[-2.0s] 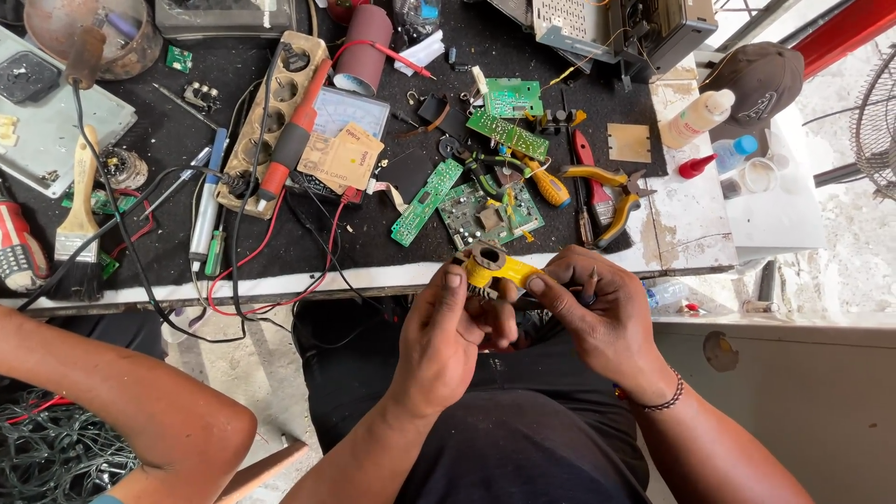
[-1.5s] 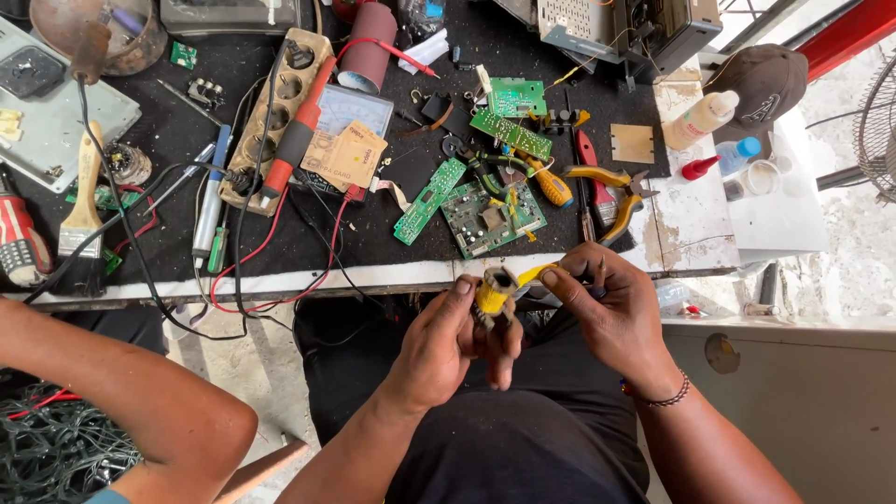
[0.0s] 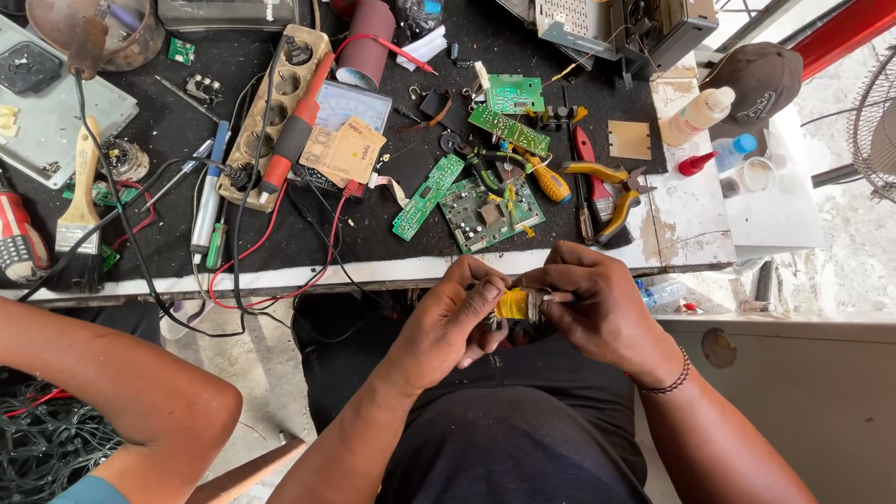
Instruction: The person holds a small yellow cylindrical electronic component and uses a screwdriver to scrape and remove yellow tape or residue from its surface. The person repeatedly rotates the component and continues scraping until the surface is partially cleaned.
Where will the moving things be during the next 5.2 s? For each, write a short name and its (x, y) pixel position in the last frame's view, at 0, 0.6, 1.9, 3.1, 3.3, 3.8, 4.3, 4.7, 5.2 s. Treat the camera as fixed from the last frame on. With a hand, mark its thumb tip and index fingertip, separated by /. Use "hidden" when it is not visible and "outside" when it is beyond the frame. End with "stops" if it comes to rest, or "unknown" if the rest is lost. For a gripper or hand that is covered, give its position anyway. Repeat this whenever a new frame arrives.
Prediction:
small yellow cylindrical transformer coil: (515, 304) (477, 260) (489, 275) (495, 286) (498, 284) (500, 282) (500, 289) (504, 289) (507, 298)
thin metal screwdriver: (561, 297) (601, 321) (522, 297) (542, 294) (534, 308) (537, 317) (537, 320) (538, 324) (535, 331)
left hand: (492, 284)/(506, 289) (455, 274)/(470, 244) (506, 306)/(508, 250) (507, 313)/(481, 268) (491, 307)/(484, 270) (485, 303)/(492, 273) (517, 326)/(503, 274) stops
right hand: (534, 287)/(524, 289) (543, 330)/(544, 322) (549, 324)/(523, 277) (573, 312)/(539, 257) (553, 328)/(527, 273) (550, 321)/(516, 281) (556, 329)/(519, 305) (538, 341)/(547, 305) (554, 355)/(522, 311)

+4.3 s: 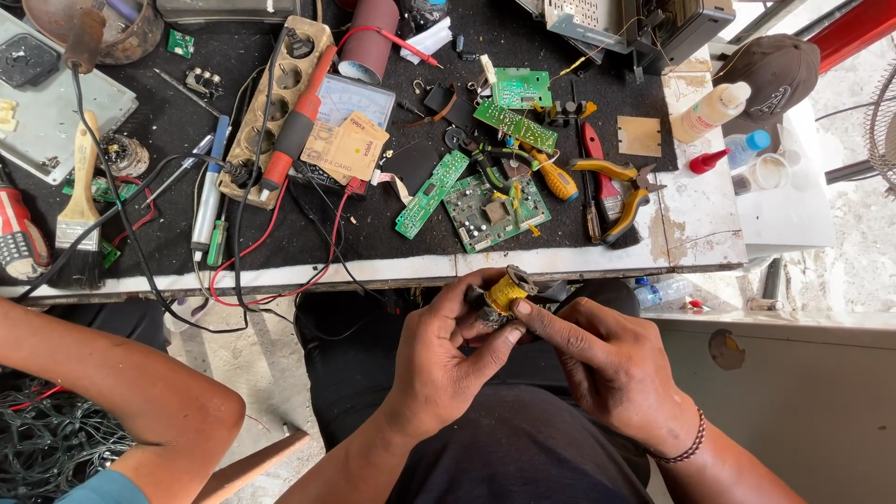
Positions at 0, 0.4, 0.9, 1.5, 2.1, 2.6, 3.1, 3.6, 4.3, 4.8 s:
small yellow cylindrical transformer coil: (505, 293) (510, 293) (513, 302) (487, 288) (488, 282) (515, 322) (483, 283) (502, 344) (438, 259) (471, 265)
thin metal screwdriver: (543, 325) (543, 328) (541, 336) (555, 306) (552, 329) (589, 234) (596, 260) (630, 225) (621, 249) (598, 258)
left hand: (522, 331)/(508, 277) (523, 330)/(504, 271) (524, 337)/(510, 272) (498, 311)/(491, 259) (488, 310)/(496, 260) (503, 333)/(528, 269) (489, 308)/(471, 236) (483, 348)/(543, 297) (446, 285)/(444, 245) (485, 294)/(470, 249)
right hand: (562, 334)/(525, 310) (544, 346)/(553, 309) (560, 360)/(527, 316) (574, 332)/(548, 288) (543, 325)/(524, 307) (549, 245)/(549, 252) (551, 273)/(542, 276) (590, 235)/(580, 236) (576, 270)/(567, 250) (530, 290)/(533, 231)

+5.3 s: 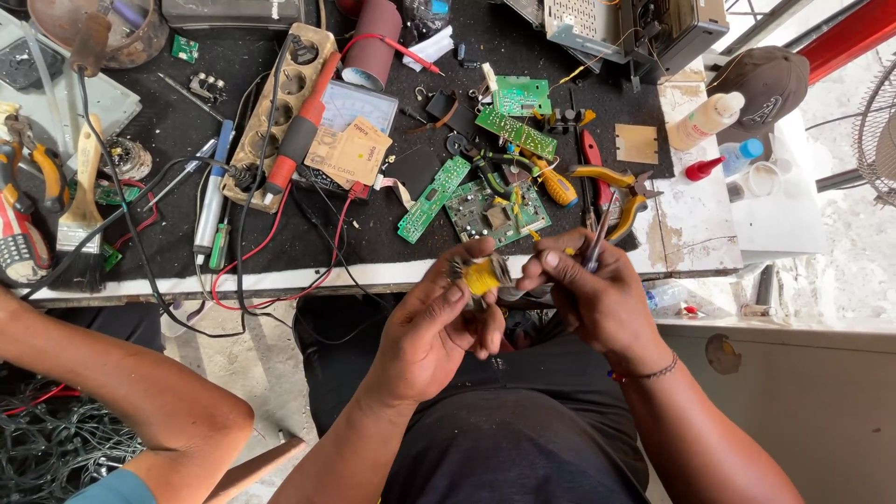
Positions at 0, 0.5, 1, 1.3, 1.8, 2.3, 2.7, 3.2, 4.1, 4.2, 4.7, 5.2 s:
small yellow cylindrical transformer coil: (482, 276) (438, 248) (423, 242) (451, 259) (513, 337) (482, 338) (410, 222) (493, 267) (521, 322) (504, 293) (452, 245) (455, 251)
thin metal screwdriver: (599, 235) (604, 275) (707, 227) (608, 254) (583, 246) (636, 229) hidden hidden (594, 226) (592, 232) (628, 355) (615, 311)
left hand: (459, 288)/(487, 242) (418, 257)/(438, 224) (432, 261)/(419, 228) (433, 276)/(454, 244) (491, 345)/(502, 302) (461, 336)/(491, 311) (400, 244)/(400, 220) (487, 301)/(464, 247) (507, 334)/(514, 294) (500, 308)/(494, 270) (467, 271)/(437, 244) (472, 281)/(435, 256)
right hand: (545, 255)/(540, 249) (527, 296)/(523, 287) (625, 256)/(616, 256) (559, 287)/(545, 251) (528, 271)/(525, 275) (582, 232)/(585, 233) (597, 282)/(605, 289) (550, 310)/(544, 250) (587, 244)/(585, 245) (593, 262)/(592, 258) (561, 335)/(555, 332) (561, 318)/(567, 243)

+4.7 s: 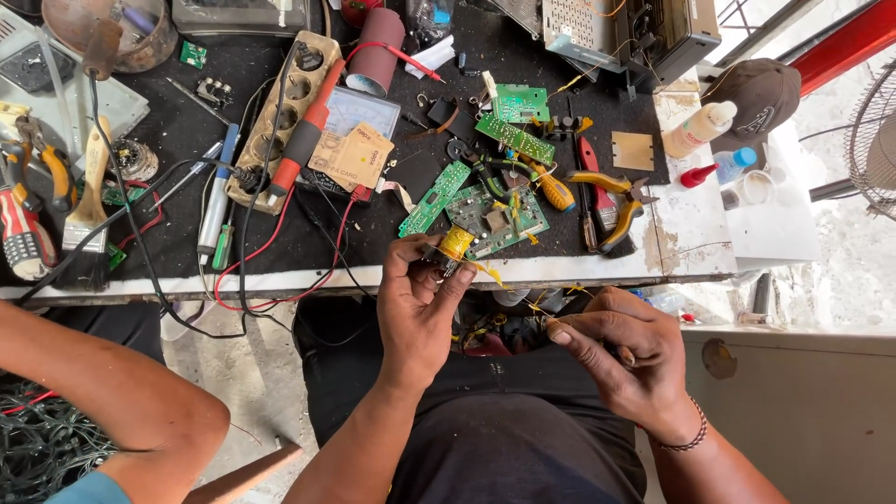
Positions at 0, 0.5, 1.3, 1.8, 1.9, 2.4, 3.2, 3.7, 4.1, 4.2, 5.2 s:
small yellow cylindrical transformer coil: (454, 246) (457, 251) (503, 280) (519, 281) (520, 278) (459, 241) (488, 288) (517, 328) (491, 329) (492, 332) (511, 281)
thin metal screwdriver: (624, 354) (613, 313) (554, 293) (594, 326) (598, 326) (641, 405) (594, 249) (575, 260) (584, 270) (586, 271) (608, 293)
left hand: (468, 273)/(439, 245) (473, 281)/(437, 256) (495, 305)/(496, 268) (517, 313)/(504, 262) (522, 313)/(505, 260) (474, 264)/(457, 223) (479, 306)/(485, 272) (513, 351)/(523, 297) (484, 346)/(495, 303) (487, 348)/(496, 309) (512, 312)/(498, 274)
right hand: (560, 334)/(554, 332) (559, 318)/(566, 246) (526, 300)/(511, 314) (547, 302)/(531, 317) (546, 304)/(530, 319) (565, 372)/(547, 390) (537, 273)/(539, 259) (526, 286)/(516, 279) (671, 51)/(655, 73) (674, 49)/(659, 67) (545, 311)/(551, 252)

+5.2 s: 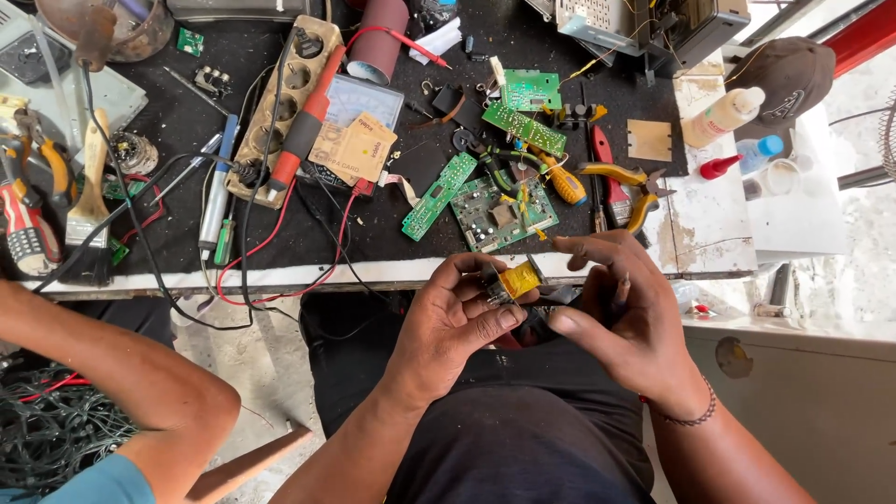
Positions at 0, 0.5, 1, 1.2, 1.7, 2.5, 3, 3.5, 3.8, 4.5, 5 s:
small yellow cylindrical transformer coil: (517, 281) (501, 270) (528, 289) (526, 292) (521, 289) (501, 272) (507, 285) (486, 278) (489, 282) (497, 292) (510, 304)
thin metal screwdriver: (619, 297) (590, 304) (624, 329) (626, 334) (634, 334) (605, 314) (603, 332) (531, 310) (537, 319) (544, 325) (588, 332)
left hand: (517, 314)/(503, 273) (504, 302)/(499, 257) (515, 324)/(522, 269) (514, 326)/(524, 271) (515, 331)/(517, 282) (484, 293)/(498, 283) (498, 312)/(503, 278) (485, 306)/(491, 245) (488, 309)/(499, 246) (507, 321)/(493, 236) (525, 337)/(507, 250)
right hand: (552, 315)/(560, 251) (561, 316)/(553, 288) (545, 322)/(552, 302) (544, 321)/(551, 306) (548, 318)/(551, 299) (543, 324)/(559, 270) (534, 321)/(537, 286) (546, 333)/(528, 281) (547, 338)/(526, 287) (560, 343)/(529, 296) (549, 343)/(546, 302)

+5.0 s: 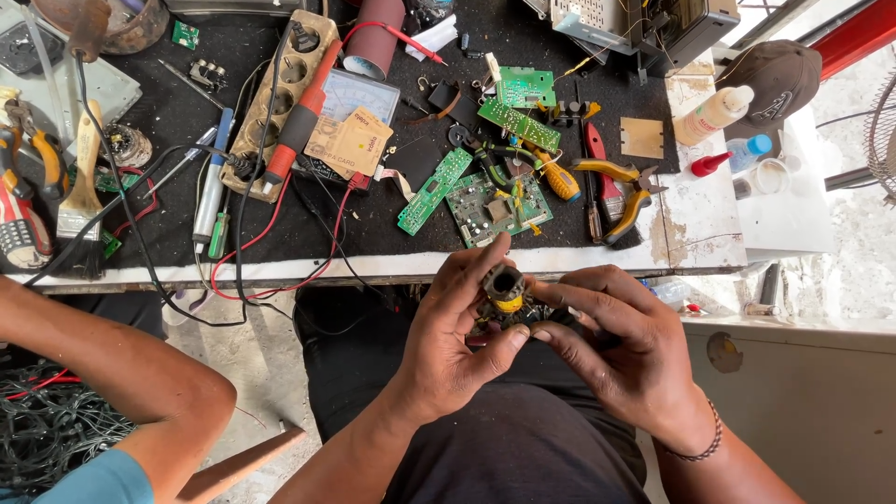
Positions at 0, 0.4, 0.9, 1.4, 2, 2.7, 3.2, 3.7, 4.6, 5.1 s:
thin metal screwdriver: (582, 321) (599, 322) (619, 343) (545, 297) (533, 304) (537, 314) (533, 313) (540, 313) (540, 321) (527, 322)
left hand: (520, 327)/(502, 241) (533, 341)/(527, 292) (527, 338)/(532, 272) (478, 299)/(503, 247) (522, 332)/(511, 245) (518, 330)/(501, 247) (518, 333)/(506, 255) (525, 338)/(520, 256) (529, 341)/(522, 267) (532, 331)/(505, 242)
right hand: (544, 332)/(540, 291) (553, 314)/(549, 306) (563, 327)/(560, 315) (572, 318)/(549, 289) (559, 322)/(531, 288) (556, 327)/(535, 292) (554, 326)/(532, 298) (563, 322)/(537, 305) (561, 336)/(542, 308) (551, 345)/(530, 320)

